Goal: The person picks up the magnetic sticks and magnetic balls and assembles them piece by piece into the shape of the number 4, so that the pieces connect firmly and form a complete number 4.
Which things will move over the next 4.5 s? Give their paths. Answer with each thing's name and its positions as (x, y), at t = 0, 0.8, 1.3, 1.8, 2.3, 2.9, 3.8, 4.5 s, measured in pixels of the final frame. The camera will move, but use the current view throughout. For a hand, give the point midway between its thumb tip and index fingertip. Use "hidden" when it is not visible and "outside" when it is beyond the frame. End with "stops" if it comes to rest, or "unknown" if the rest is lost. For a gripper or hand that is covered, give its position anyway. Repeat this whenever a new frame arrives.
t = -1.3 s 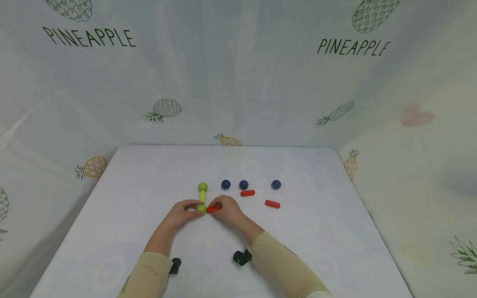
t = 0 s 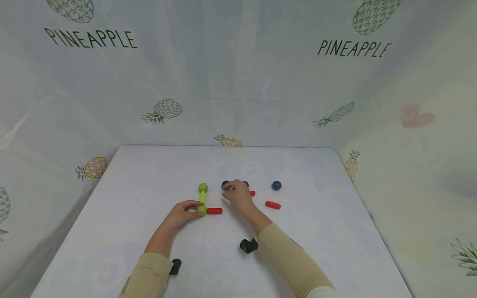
dark blue magnetic ball: (226, 185) (226, 186) (226, 185) (226, 185) (227, 185) (226, 189) (227, 201) (229, 205)
right hand: (222, 194) (224, 186) (224, 187) (225, 187) (225, 187) (224, 192) (225, 204) (226, 208)

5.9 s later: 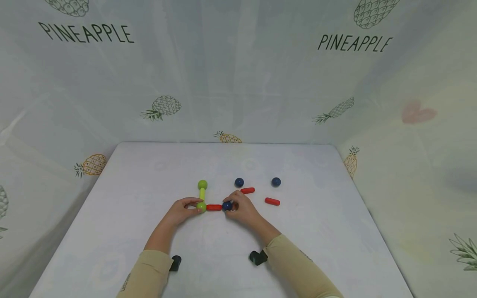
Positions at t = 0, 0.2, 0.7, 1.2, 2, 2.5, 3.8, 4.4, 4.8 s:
right hand: (224, 210) (224, 210) (224, 210) (224, 209) (238, 195) (242, 193) (244, 195) (242, 196) (237, 194)

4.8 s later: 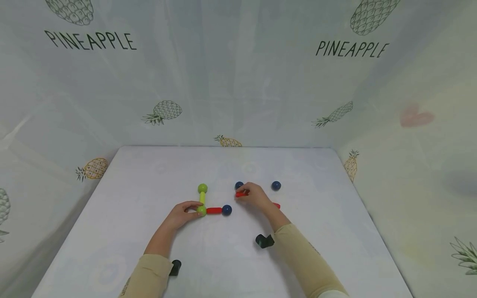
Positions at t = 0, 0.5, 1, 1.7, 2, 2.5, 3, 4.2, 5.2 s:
red magnetic stick: (241, 195) (238, 193) (235, 194) (231, 194) (229, 194) stops
right hand: (238, 197) (233, 196) (232, 191) (227, 189) (226, 190) (225, 192) (224, 193) (234, 188) (237, 187)

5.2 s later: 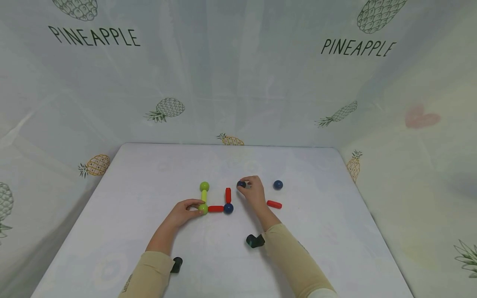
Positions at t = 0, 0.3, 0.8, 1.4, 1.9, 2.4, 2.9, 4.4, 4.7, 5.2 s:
dark blue magnetic ball: (241, 185) (241, 185) (242, 184) (241, 184) (239, 183) (236, 181) (233, 180) (229, 182) stops
right hand: (240, 186) (239, 187) (240, 187) (240, 187) (238, 185) (234, 182) (233, 180) (227, 181) stops

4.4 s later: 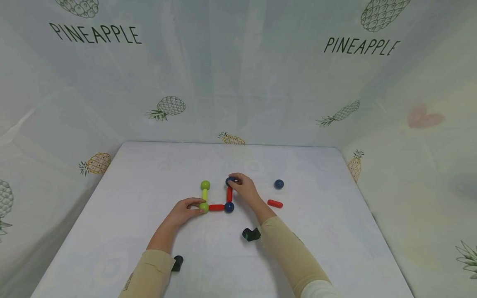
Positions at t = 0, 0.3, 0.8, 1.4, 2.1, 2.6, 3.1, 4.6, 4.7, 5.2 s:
right hand: (228, 180) (229, 182) (228, 183) (227, 185) (231, 183) (235, 188) (242, 193) (272, 202) stops

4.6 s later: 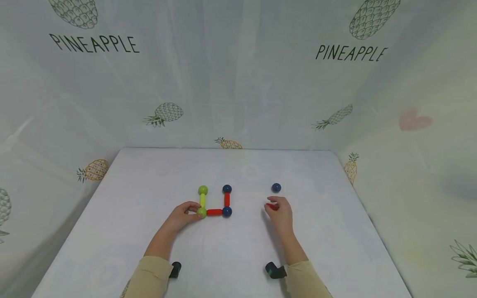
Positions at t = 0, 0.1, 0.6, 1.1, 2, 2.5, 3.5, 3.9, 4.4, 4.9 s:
red magnetic stick: (272, 207) (272, 207) (273, 206) (272, 207) (271, 206) (265, 207) (245, 210) (239, 213) (234, 218) (232, 221)
right hand: (269, 204) (269, 205) (271, 207) (271, 209) (270, 209) (263, 209) (242, 211) (237, 211) (232, 215) (231, 219)

